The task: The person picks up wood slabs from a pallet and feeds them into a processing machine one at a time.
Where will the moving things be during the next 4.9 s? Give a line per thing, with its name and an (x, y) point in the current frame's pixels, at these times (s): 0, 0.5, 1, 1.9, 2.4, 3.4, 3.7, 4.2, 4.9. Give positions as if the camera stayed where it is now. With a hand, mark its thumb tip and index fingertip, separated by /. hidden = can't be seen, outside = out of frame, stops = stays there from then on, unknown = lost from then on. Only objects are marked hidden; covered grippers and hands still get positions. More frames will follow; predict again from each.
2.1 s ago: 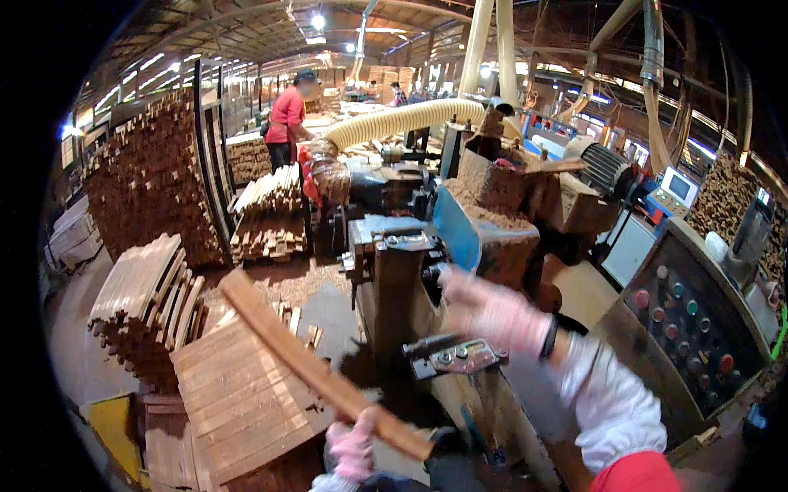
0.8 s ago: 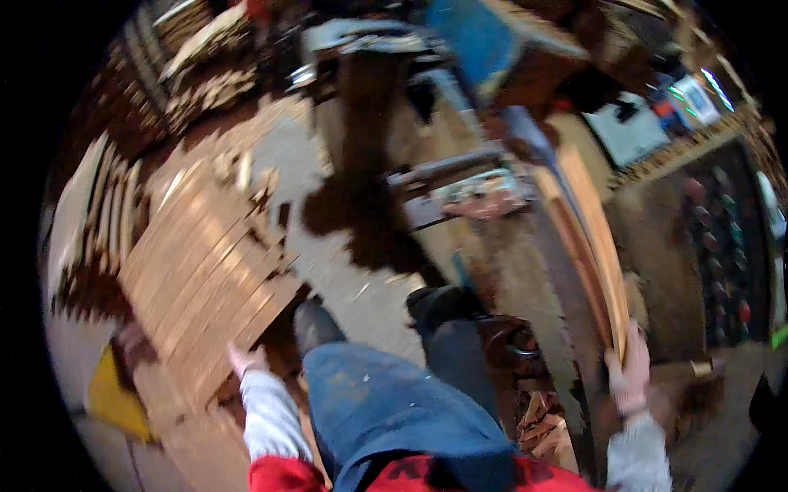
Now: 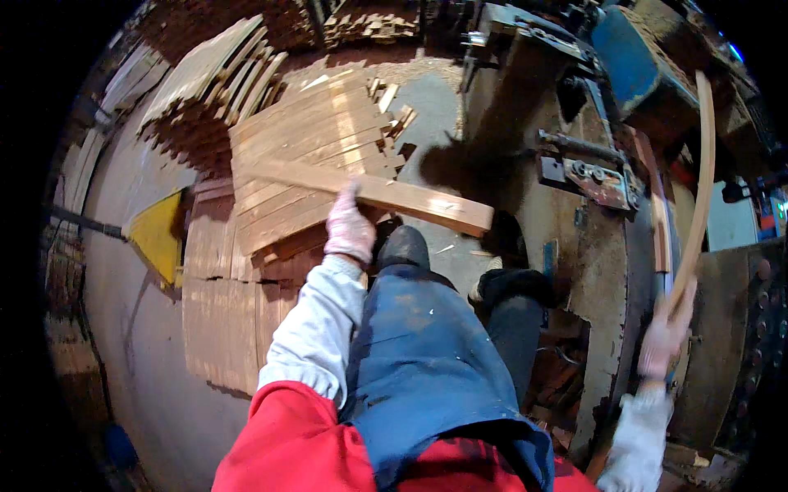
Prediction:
curved wood slab: (704, 197) (660, 274) (657, 207) hidden hidden hidden hidden hidden hidden
curved wood slab: (369, 199) (422, 224) (536, 179) (660, 239) hidden hidden hidden hidden hidden
curved wood slab: (369, 189) (426, 216) (543, 177) (739, 194) (651, 325) hidden hidden hidden hidden
curved wood slab: (308, 221) (308, 221) (308, 221) (308, 221) (311, 226) (641, 344) (646, 326) (646, 326) hidden
curved wood slab: (305, 216) (305, 216) (305, 216) (305, 216) (309, 216) (653, 344) (681, 343) (693, 179) (660, 230)
curved wood slab: hidden hidden hidden hidden (313, 206) (313, 206) (313, 206) (314, 205) (348, 225)
curved wood slab: hidden hidden hidden hidden (312, 201) (312, 201) (312, 201) (313, 200) (347, 215)
left hand: (350, 187)/(356, 184) (431, 215)/(429, 217) (574, 209)/(560, 208) (312, 216)/(321, 224) (313, 215)/(318, 219) (572, 258)/(571, 247) (405, 189)/(408, 197) (325, 195)/(309, 199) (359, 217)/(357, 220)
right hand: (669, 301)/(691, 282) (648, 380)/(656, 354) (628, 296)/(647, 252) (687, 289)/(709, 279) (622, 430)/(641, 414) (602, 448)/(639, 431) (619, 437)/(651, 425) (663, 296)/(688, 275) (661, 282)/(667, 259)

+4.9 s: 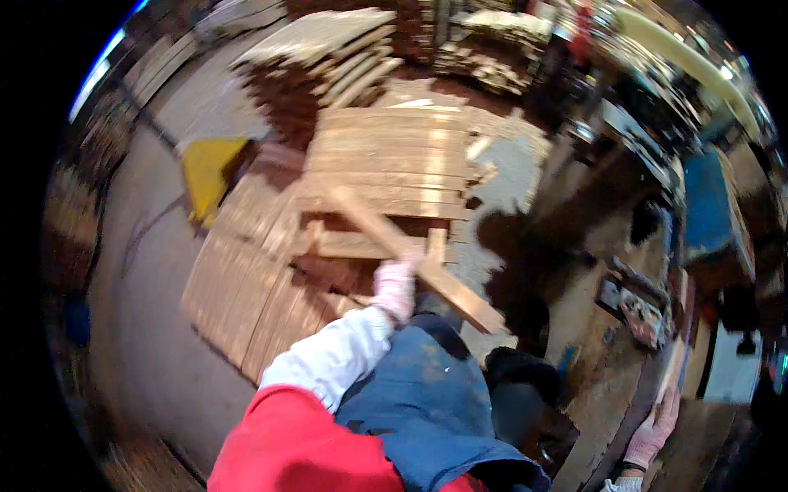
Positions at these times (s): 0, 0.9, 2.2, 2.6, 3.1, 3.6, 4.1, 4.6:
curved wood slab: (404, 258) (650, 421) hidden hidden hidden hidden hidden hidden
curved wood slab: (409, 251) (703, 449) (683, 363) hidden hidden hidden hidden hidden
curved wood slab: (384, 212) (384, 212) (504, 265) (621, 424) (658, 393) (658, 393) hidden hidden
curved wood slab: (384, 205) (384, 205) (524, 265) (636, 427) (726, 390) (680, 394) (675, 380) (686, 346)
curved wood slab: hidden (381, 199) (381, 199) (381, 199) (381, 199) (380, 203) (446, 235) (649, 374)
curved wood slab: hidden (382, 193) (382, 193) (382, 193) (382, 193) (385, 194) (467, 230) (659, 377)
left hand: (419, 258)/(416, 258) (391, 220)/(391, 228) (522, 265)/(520, 254) (602, 389)/(606, 377) (375, 195)/(383, 205) (374, 193)/(374, 200) (455, 240)/(458, 240) (631, 430)/(627, 419)
right hand: (659, 408)/(672, 389) outside (655, 390)/(673, 374) outside (640, 468)/(667, 466) (600, 490)/(629, 481) (635, 448)/(652, 432) outside/(629, 473)

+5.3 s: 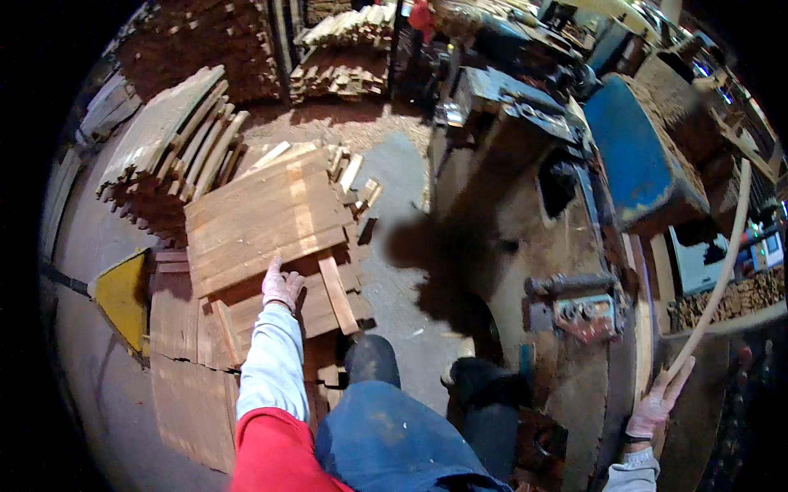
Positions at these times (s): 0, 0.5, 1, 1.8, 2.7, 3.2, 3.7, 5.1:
curved wood slab: (726, 271) (637, 399) (644, 326) hidden hidden hidden hidden hidden
curved wood slab: (271, 264) (277, 284) (393, 294) (635, 382) hidden hidden hidden hidden
curved wood slab: (270, 258) (273, 277) (375, 342) (709, 379) (637, 380) (625, 388) hidden hidden
curved wood slab: (267, 248) (267, 248) (267, 248) (267, 248) (335, 320) (521, 346) (629, 445) hidden
curved wood slab: (266, 244) (266, 244) (266, 244) (266, 244) (336, 311) (531, 341) (649, 447) (643, 351)
left hand: (278, 255)/(283, 266) (279, 272)/(281, 276) (419, 335)/(413, 327) (312, 256)/(316, 261) (341, 312)/(346, 311) (571, 397)/(555, 380) (468, 364)/(476, 349) (287, 199)/(271, 177)
right hand: (671, 374)/(691, 359) outside/(620, 488) (637, 375)/(645, 353) (638, 471)/(664, 458) (622, 461)/(645, 441) (611, 431)/(637, 385) outside (643, 409)/(657, 388)

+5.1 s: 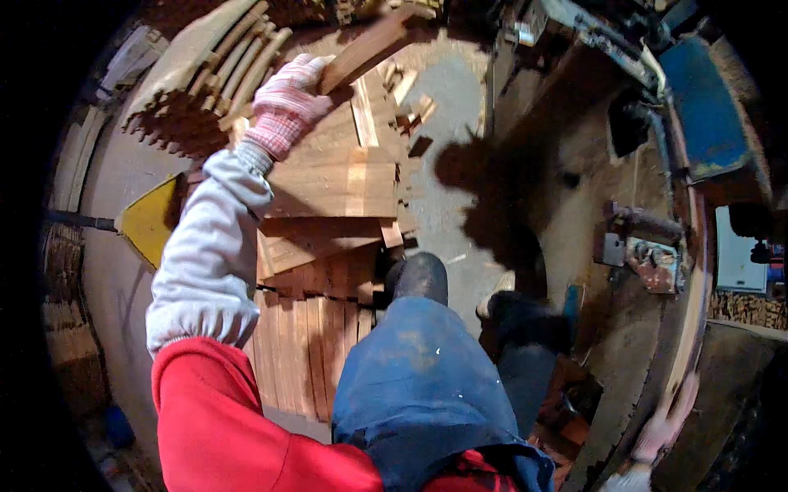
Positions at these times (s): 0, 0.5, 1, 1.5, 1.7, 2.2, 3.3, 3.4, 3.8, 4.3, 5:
curved wood slab: (330, 79) (665, 309) (675, 356) (675, 356) hidden hidden hidden hidden hidden hidden hidden
curved wood slab: (325, 70) (682, 331) (741, 398) (706, 337) (652, 405) (702, 305) hidden hidden hidden hidden hidden
curved wood slab: (323, 213) (323, 213) (323, 213) (308, 209) (312, 213) (472, 233) (727, 307) (727, 307) hidden hidden hidden
curved wood slab: (323, 207) (323, 207) (323, 207) (310, 201) (314, 205) (497, 236) (780, 286) (776, 261) (650, 412) (715, 328) hidden
curved wood slab: hidden (310, 190) (310, 190) (310, 190) (310, 190) (310, 190) (320, 186) (319, 187) (307, 195) (410, 207) (653, 397)
curved wood slab: hidden (311, 184) (311, 184) (311, 184) (311, 184) (311, 184) (321, 178) (320, 179) (313, 189) (444, 246) (670, 406)
left hand: (344, 88)/(327, 66) (707, 307)/(676, 286) (343, 204)/(347, 208) (303, 190)/(309, 196) (299, 195)/(313, 198) (482, 223)/(469, 214) (322, 175)/(334, 182) (318, 173)/(326, 181) (306, 176)/(315, 180) (428, 213)/(425, 204) (445, 185)/(442, 193)
right hand: (673, 395)/(692, 378) (602, 458)/(651, 441) (652, 459)/(678, 458) (639, 435)/(667, 422) outside/(615, 481) (678, 358)/(693, 341) (706, 359)/(729, 354) (704, 347)/(732, 340) outside/(616, 485) (678, 355)/(694, 336) outside

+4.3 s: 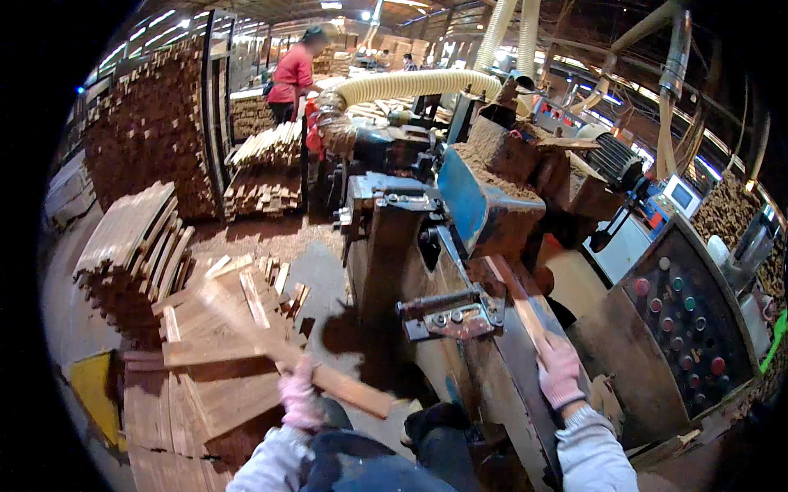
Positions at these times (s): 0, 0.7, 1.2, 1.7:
curved wood slab: (293, 359) (562, 399) (533, 314) hidden
curved wood slab: (297, 352) (586, 391) (581, 240) (550, 376)
left hand: (303, 359)/(304, 358) (319, 348)/(320, 355) (236, 352)/(244, 363) (232, 368)/(238, 368)
right hand: (540, 359)/(539, 338) outside/(609, 476) (566, 345)/(584, 325) (578, 465)/(579, 446)

